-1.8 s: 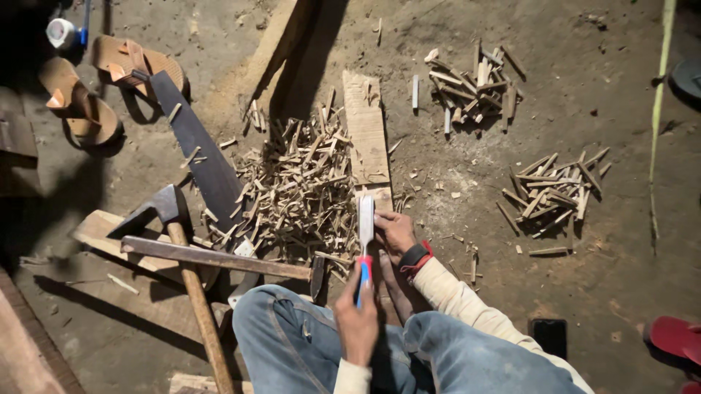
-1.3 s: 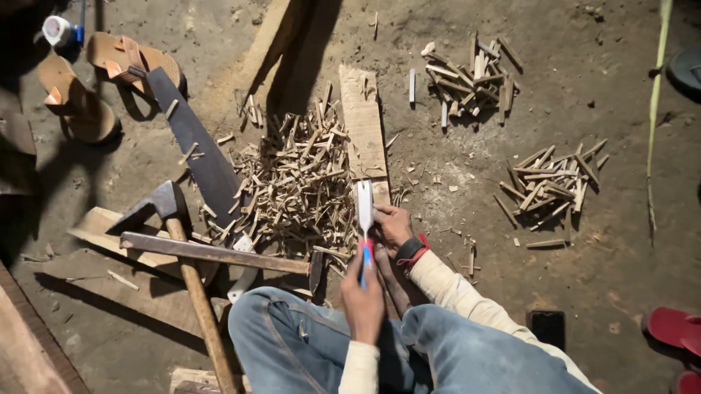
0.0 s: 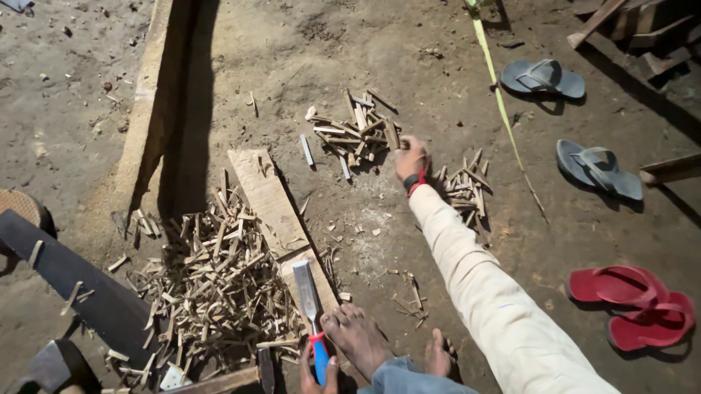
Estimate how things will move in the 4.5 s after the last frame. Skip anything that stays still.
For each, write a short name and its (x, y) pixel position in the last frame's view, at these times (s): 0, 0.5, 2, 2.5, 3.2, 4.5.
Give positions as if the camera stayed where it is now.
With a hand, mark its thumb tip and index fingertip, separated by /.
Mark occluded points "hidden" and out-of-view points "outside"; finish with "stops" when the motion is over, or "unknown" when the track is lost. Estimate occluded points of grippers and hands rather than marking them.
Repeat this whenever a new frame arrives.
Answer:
small brown wooden stick: (391, 134) (392, 134) (320, 270) (317, 288) hidden hidden
left hand: (334, 351)/(307, 335) (334, 354)/(307, 339) (327, 362)/(306, 348) (333, 372)/(310, 355) (331, 379)/(313, 357) (328, 350)/(317, 336)
right hand: (390, 144)/(398, 128) (391, 146)/(402, 107) (327, 276)/(324, 264) (318, 273)/(313, 271) (309, 279)/(305, 277) (312, 280)/(313, 273)

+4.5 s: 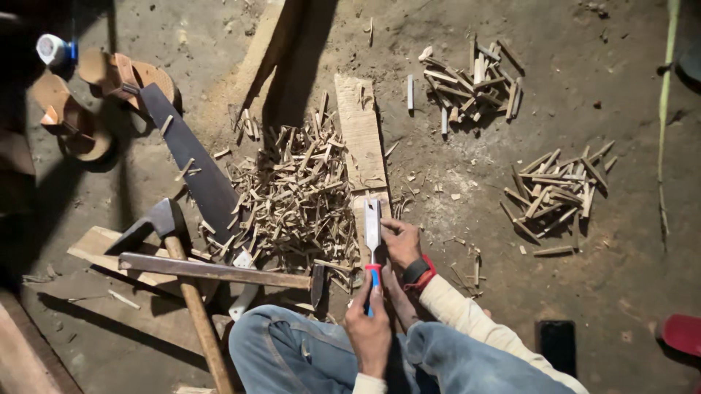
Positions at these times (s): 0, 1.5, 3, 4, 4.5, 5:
chisel with blue and red handle: (372, 257) (370, 243) (369, 251) (358, 264) stops
left hand: (376, 286)/(369, 272) (374, 272)/(367, 258) (369, 282)/(363, 266) (361, 291)/(355, 273) stops
right hand: (377, 223)/(379, 216) (373, 217)/(366, 216) (375, 215)/(368, 217) (392, 219)/(384, 221) (495, 200)/(484, 197) (440, 115)/(450, 109)

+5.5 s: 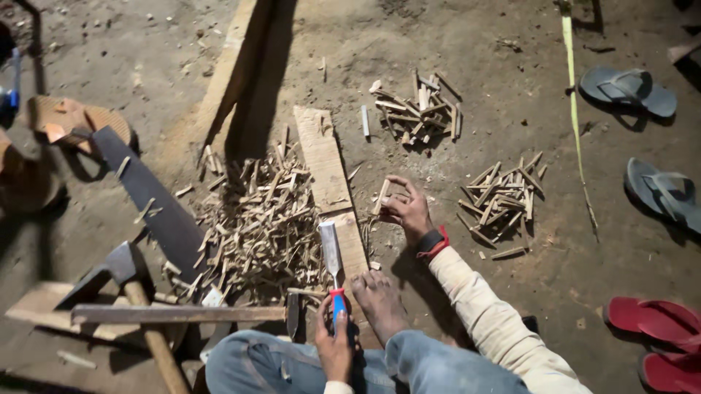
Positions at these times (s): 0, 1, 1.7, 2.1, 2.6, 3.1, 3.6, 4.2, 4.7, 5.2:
chisel with blue and red handle: (335, 282) (334, 282) (313, 292) (323, 302) (345, 309) (345, 308) (346, 308) (344, 306) (344, 309) (338, 269)
small pale wooden stick: (381, 196) (337, 223) (343, 223) (336, 226) stops
left hand: (343, 312)/(333, 298) (338, 313)/(330, 297) (327, 326)/(313, 309) (338, 341)/(321, 319) (356, 351)/(340, 326) (352, 350)/(340, 325) (355, 350)/(341, 327) (353, 348)/(342, 324) (352, 351)/(340, 327) (346, 308)/(336, 289)
right hand: (385, 201)/(388, 177) (344, 227)/(343, 224) (347, 232)/(350, 219) (337, 245)/(341, 218) (341, 245)/(349, 214) (342, 245)/(350, 220) (339, 246)/(350, 215) (341, 247)/(351, 216) (343, 247)/(354, 210) (346, 244)/(357, 207)

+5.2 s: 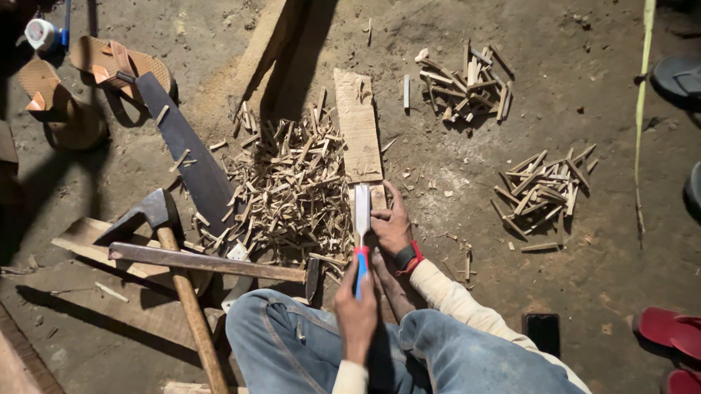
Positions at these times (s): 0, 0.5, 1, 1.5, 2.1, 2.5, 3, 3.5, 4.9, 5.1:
chisel with blue and red handle: (361, 241) (355, 272) (360, 250) (362, 237) (343, 259) (342, 263) (360, 269) (363, 265) (363, 263) (364, 246)
left hand: (366, 280)/(357, 260) (360, 309)/(350, 287) (363, 287)/(354, 269) (368, 271)/(361, 254) (350, 296)/(342, 276) (348, 299)/(340, 280) (368, 308)/(354, 282) (367, 303)/(359, 283) (366, 297)/(359, 279) (368, 277)/(360, 263)
right hand: (371, 217)/(387, 181) (367, 218)/(386, 182) (370, 220)/(388, 183) (371, 217)/(386, 180) (367, 218)/(368, 204) (371, 214)/(370, 201) (369, 217)/(380, 188) (368, 218)/(384, 187) stops

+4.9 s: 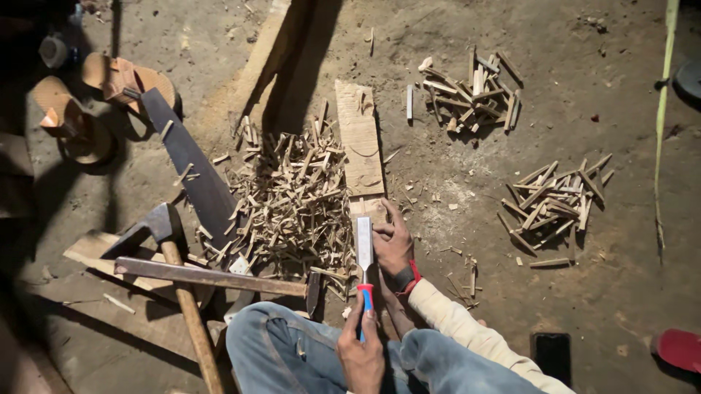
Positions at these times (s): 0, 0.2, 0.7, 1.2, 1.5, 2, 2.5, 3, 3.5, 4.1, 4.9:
chisel with blue and red handle: (365, 278) (366, 261) (340, 253) (347, 275) (355, 279) (360, 280) (362, 278) (364, 250) (350, 280) (357, 279) (362, 286)
small pale wooden stick: (363, 209) (364, 209) (367, 210) (366, 209) (363, 208) (363, 209) (362, 210) (364, 212) (367, 214) (464, 190) hidden
left hand: (367, 313)/(361, 294) (368, 293)/(361, 278) (349, 294)/(337, 271) (353, 311)/(345, 291) (361, 316)/(351, 294) (367, 318)/(357, 296) (366, 307)/(358, 289) (366, 271)/(355, 254) (356, 316)/(348, 293) (366, 316)/(349, 293) (376, 308)/(355, 281)
right hand: (369, 231)/(386, 199) (369, 230)/(388, 198) (370, 222)/(368, 205) (376, 225)/(373, 213) (370, 229)/(380, 202) (369, 229)/(385, 199) (370, 231)/(388, 198) (372, 226)/(385, 192) (371, 225)/(378, 198) (471, 204)/(474, 195) (405, 107)/(408, 83)

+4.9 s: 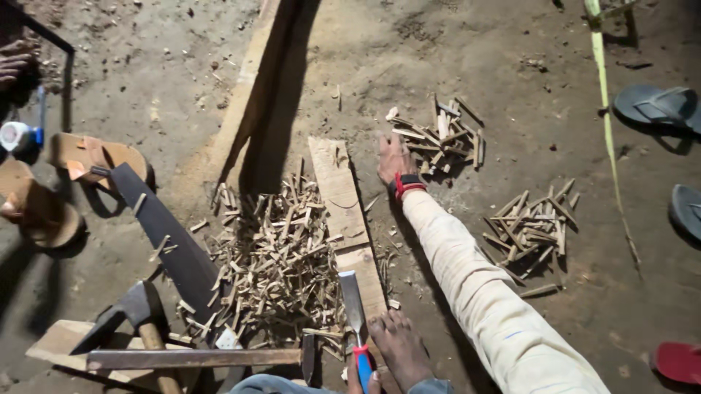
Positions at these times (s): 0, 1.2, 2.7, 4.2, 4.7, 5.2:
chisel with blue and red handle: (358, 339) (341, 332) (353, 340) (355, 333) stops
left hand: (375, 362)/(351, 335) (358, 371)/(336, 352) (365, 385)/(350, 357) (365, 374)/(351, 350) stops
right hand: (378, 154)/(378, 132) (357, 276)/(352, 255) (358, 280)/(366, 245) (355, 274)/(365, 241) (357, 279)/(367, 246) (357, 281)/(372, 247)

